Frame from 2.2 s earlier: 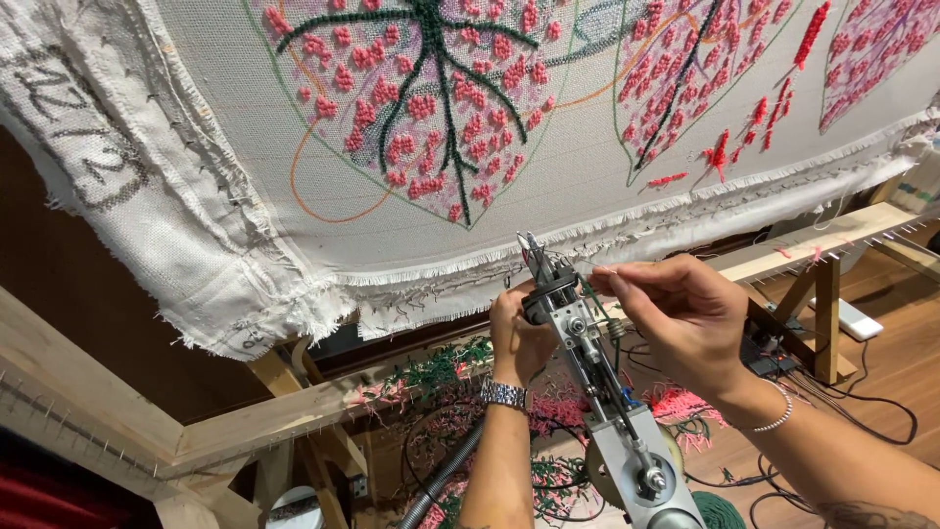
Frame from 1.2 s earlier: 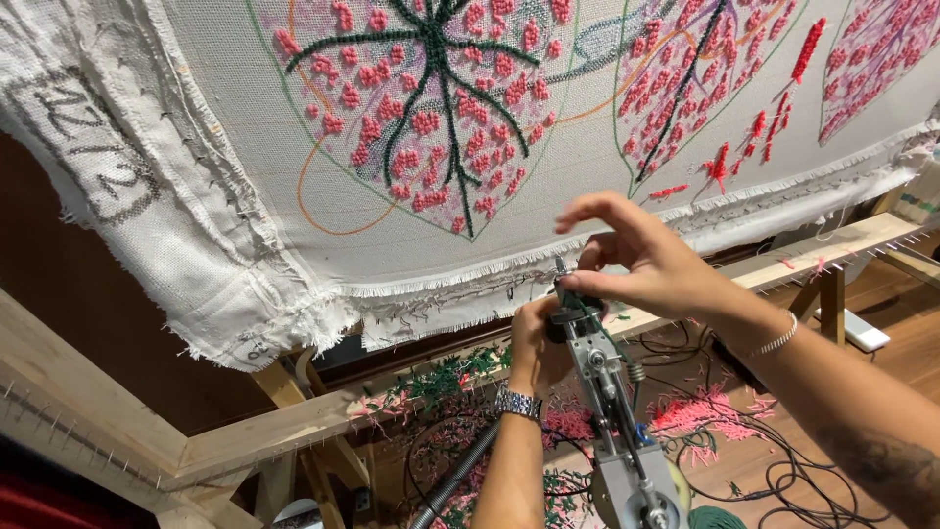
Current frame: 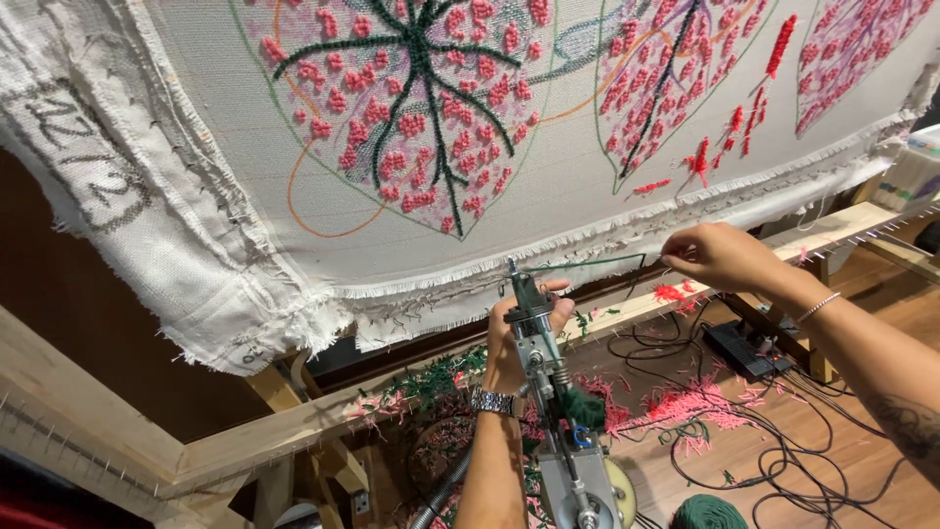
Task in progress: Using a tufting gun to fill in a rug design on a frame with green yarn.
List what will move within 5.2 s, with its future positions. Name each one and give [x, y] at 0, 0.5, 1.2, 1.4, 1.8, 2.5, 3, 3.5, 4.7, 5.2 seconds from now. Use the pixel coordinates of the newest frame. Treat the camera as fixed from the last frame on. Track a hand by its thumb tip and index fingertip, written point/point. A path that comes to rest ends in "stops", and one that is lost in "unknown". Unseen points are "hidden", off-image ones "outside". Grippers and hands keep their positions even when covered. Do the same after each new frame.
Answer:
silver and blue tufting gun: [570, 456] [574, 452] [557, 458] [549, 457] [555, 453] [565, 453] [564, 455] [573, 453] [585, 451] [601, 436]
wire yarn threader with pink tassel: [611, 308] [645, 334] [682, 346] [718, 340] [708, 304] [561, 315] [562, 321] [566, 314] [583, 261] [591, 236]
green yarn strand: [602, 262] [569, 285] [530, 304] [516, 303] [524, 298] [535, 300] [535, 301] [543, 303] stops
left hand: [569, 303]/[564, 287] [579, 300]/[564, 268] [549, 291]/[546, 296] [539, 291]/[536, 297] [548, 290]/[542, 286] [558, 292]/[553, 269] [557, 295]/[555, 262] [554, 300]/[562, 281] [541, 303]/[555, 281] [532, 300]/[535, 310]
right hand: [663, 264]/[665, 259] [597, 295]/[598, 304] [608, 304]/[618, 303] [655, 287]/[663, 283] [661, 232]/[658, 239] [580, 225]/[582, 214] [572, 231]/[574, 219] [574, 222]/[569, 223] [610, 171]/[608, 171] [610, 160]/[606, 158]

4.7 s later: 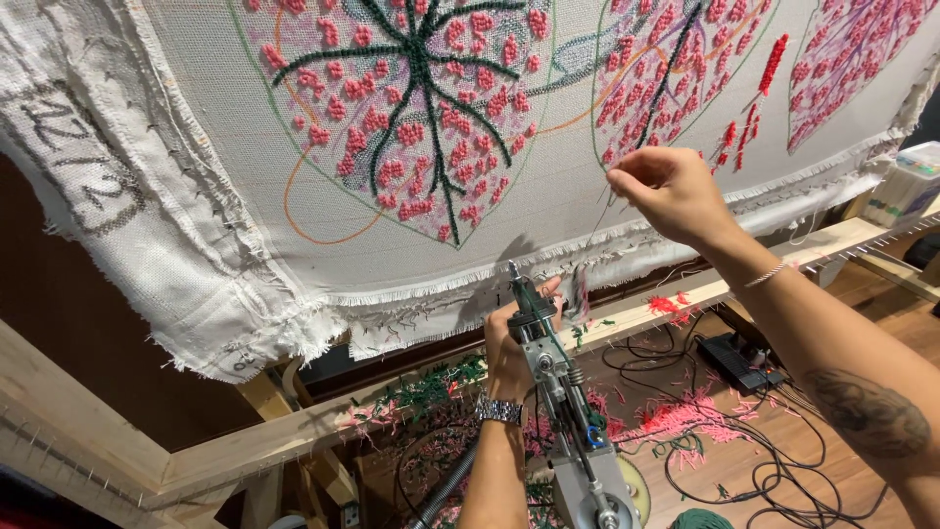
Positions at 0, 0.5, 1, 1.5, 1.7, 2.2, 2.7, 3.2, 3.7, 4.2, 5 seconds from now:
silver and blue tufting gun: [585, 456] [600, 440] [612, 417] [610, 382] [613, 383] [630, 385] [625, 362] [631, 363] [624, 357] [630, 363] [665, 325]
wire yarn threader with pink tassel: [582, 267] [589, 243] [583, 259] [588, 209] stops
green yarn strand: [546, 312] [548, 309] [556, 300] [566, 286] [613, 304] [620, 274] [635, 267] [638, 268] [651, 291] [648, 295] [556, 242]
left hand: [541, 308]/[554, 287] [532, 305]/[534, 315] [500, 304]/[511, 295] [485, 296]/[481, 281] [484, 296]/[482, 283] [521, 269]/[517, 264] [533, 268]/[523, 262] [535, 260]/[522, 262] [514, 268]/[507, 267] [515, 270]/[508, 274] [545, 293]/[551, 299]
right hand: [608, 180]/[606, 180] [607, 169]/[603, 167] [591, 201]/[600, 194] [610, 319]/[598, 323] [651, 331]/[647, 327] [663, 315]/[636, 285] [670, 294]/[657, 299] [677, 310]/[674, 320] [684, 317]/[683, 327] [684, 320]/[684, 329] [626, 263]/[607, 264]

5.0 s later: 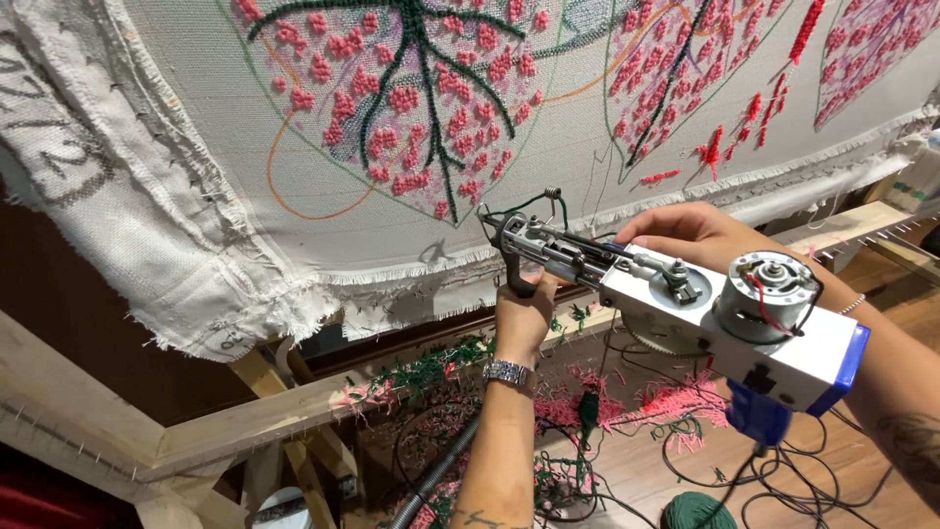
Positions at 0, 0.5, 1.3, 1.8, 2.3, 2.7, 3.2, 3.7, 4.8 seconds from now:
silver and blue tufting gun: [676, 312] [682, 353] [621, 284] [670, 277] [675, 243] [663, 236] [620, 238] [614, 254] [697, 30]
green yarn strand: [564, 220] [591, 234] [487, 217] [521, 209] [533, 285] [505, 311] [489, 335] [472, 327] [432, 369]
left hand: [551, 275]/[557, 281] [586, 285]/[593, 295] [517, 282]/[529, 285] [527, 270]/[543, 279] [524, 270]/[534, 275] [509, 285]/[507, 290] [487, 290]/[483, 285] [481, 285]/[484, 287] [378, 102]/[408, 107]
right hand: [637, 244]/[618, 246] [596, 252]/[585, 251] [701, 411]/[681, 349] [708, 341]/[714, 320] [735, 315]/[724, 316] [707, 305]/[671, 285] [678, 280]/[659, 284] [669, 304]/[659, 303] [487, 468]/[463, 430]

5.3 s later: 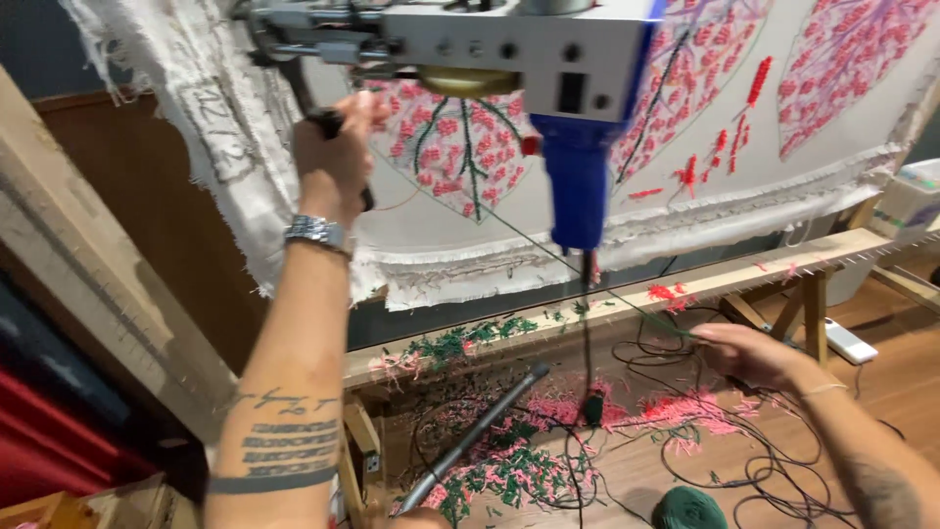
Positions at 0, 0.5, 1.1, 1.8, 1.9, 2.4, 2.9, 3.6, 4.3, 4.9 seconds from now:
silver and blue tufting gun: [514, 56] [403, 82] [562, 131] [688, 209] [691, 218] [698, 221] [702, 219] [693, 217] stops
green yarn strand: [566, 262] [402, 243] [436, 244] [538, 309] [544, 309] [554, 307] [567, 302] stops
left hand: [365, 96]/[379, 99] [279, 120]/[290, 124] [420, 158]/[424, 160] [556, 232]/[556, 236] [562, 236]/[560, 242] [560, 256]/[548, 257] [477, 219]/[465, 219] [476, 230]/[469, 232] [472, 210]/[470, 215] [479, 215]/[469, 218]
right hand: [701, 333]/[687, 344] [870, 350]/[873, 367] [640, 239]/[594, 217] [704, 266]/[687, 257] [706, 272]/[690, 261] [717, 275]/[707, 263] stops

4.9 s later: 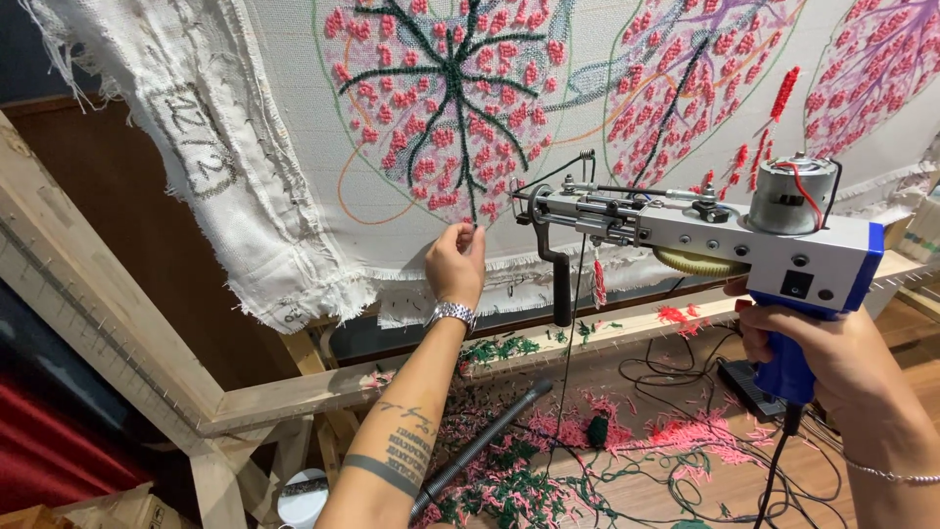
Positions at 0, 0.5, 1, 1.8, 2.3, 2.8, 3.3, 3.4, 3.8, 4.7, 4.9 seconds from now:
silver and blue tufting gun: [728, 245] [727, 245] [731, 247] [727, 248] [717, 256] [671, 277] [655, 286] [655, 285] [644, 280] [622, 296] [613, 296]
green yarn strand: [573, 331] [572, 335] [571, 340] [570, 337] [567, 336] [550, 343] [538, 346] [538, 346] [535, 348] [523, 352] [519, 349]
left hand: [482, 231]/[471, 233] [480, 223]/[468, 226] [482, 245]/[470, 249] [485, 248]/[477, 256] [492, 251]/[487, 257] [575, 281]/[561, 265] [576, 287]/[553, 284] [575, 287]/[554, 283] [571, 286]/[549, 284] [559, 288]/[539, 291] [551, 285]/[537, 292]
right hand: [752, 313]/[744, 300] [752, 317]/[740, 293] [754, 318]/[742, 294] [752, 320]/[741, 294] [743, 319]/[734, 298] [697, 336]/[698, 323] [668, 345]/[672, 334] [667, 344]/[673, 333] [652, 339]/[660, 335] [631, 358]/[639, 344] [620, 357]/[624, 339]

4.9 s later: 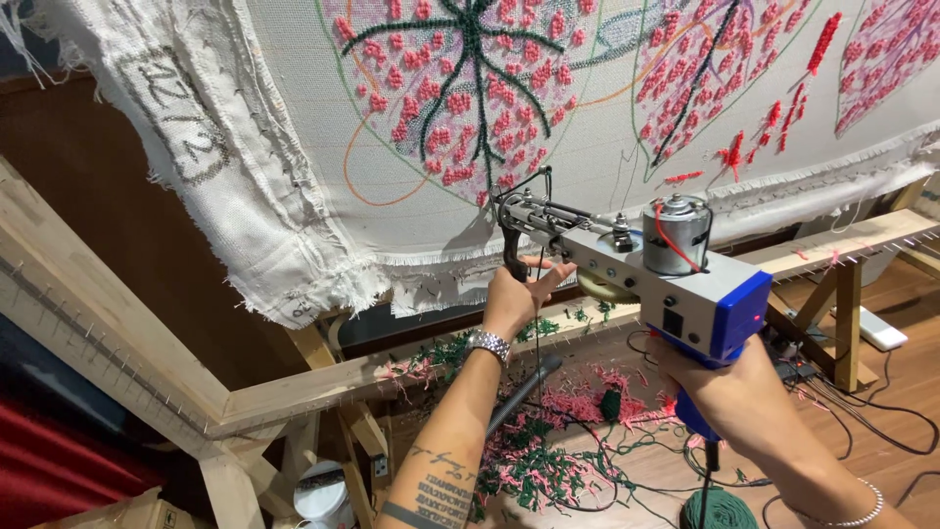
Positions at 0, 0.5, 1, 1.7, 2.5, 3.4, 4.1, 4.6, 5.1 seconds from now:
silver and blue tufting gun: [639, 279] [591, 279] [586, 274] [619, 264] [736, 221] [729, 223] [725, 218] [736, 220] [782, 156]
green yarn strand: [538, 338] [526, 324] [524, 315] [526, 310] [577, 320] [569, 320] [565, 313] [578, 313] [622, 293]
left hand: [568, 268]/[551, 275] [530, 259]/[528, 258] [516, 252]/[525, 246] [549, 250]/[539, 242] [593, 235]/[594, 235] [580, 242]/[585, 248] [577, 245]/[576, 244] [571, 224]/[578, 233] [612, 165]/[606, 195]
right hand: [653, 347]/[657, 327] [593, 345]/[596, 338] [584, 334]/[585, 335] [631, 335]/[629, 320] [775, 326]/[744, 285] [771, 318]/[742, 281] [766, 310]/[742, 281] [791, 295]/[762, 286] [800, 257]/[771, 236]

